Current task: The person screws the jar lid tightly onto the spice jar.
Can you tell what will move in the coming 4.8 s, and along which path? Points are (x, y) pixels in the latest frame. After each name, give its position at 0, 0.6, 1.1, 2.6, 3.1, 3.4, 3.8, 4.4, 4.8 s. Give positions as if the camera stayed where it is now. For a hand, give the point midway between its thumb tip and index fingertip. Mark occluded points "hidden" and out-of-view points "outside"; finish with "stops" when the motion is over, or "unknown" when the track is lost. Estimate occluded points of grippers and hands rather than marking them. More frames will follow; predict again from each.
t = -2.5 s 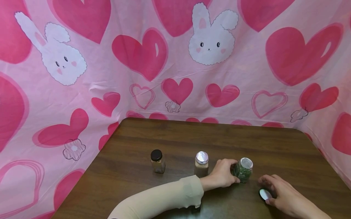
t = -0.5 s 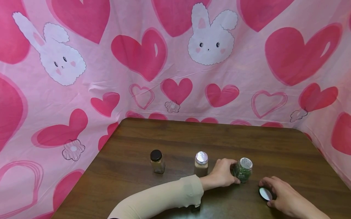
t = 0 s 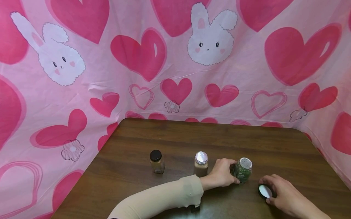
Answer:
black jar lid with white liner: (265, 192) (264, 188) (262, 182) (262, 177) (261, 175) (260, 174) stops
right hand: (265, 196) (262, 191) (261, 185) (262, 178) (261, 177) (260, 176) (260, 175) (259, 174) (258, 173)

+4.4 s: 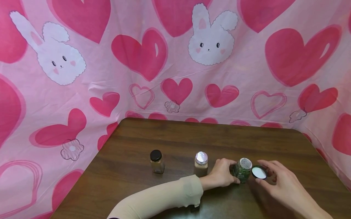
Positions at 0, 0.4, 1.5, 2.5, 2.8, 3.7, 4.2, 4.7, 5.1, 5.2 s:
black jar lid with white liner: (259, 173) (258, 173) (259, 172) (258, 166) (256, 165) (252, 164) (250, 163) stops
right hand: (259, 174) (258, 173) (258, 172) (256, 166) (254, 165) (251, 163) (250, 161) (247, 162) stops

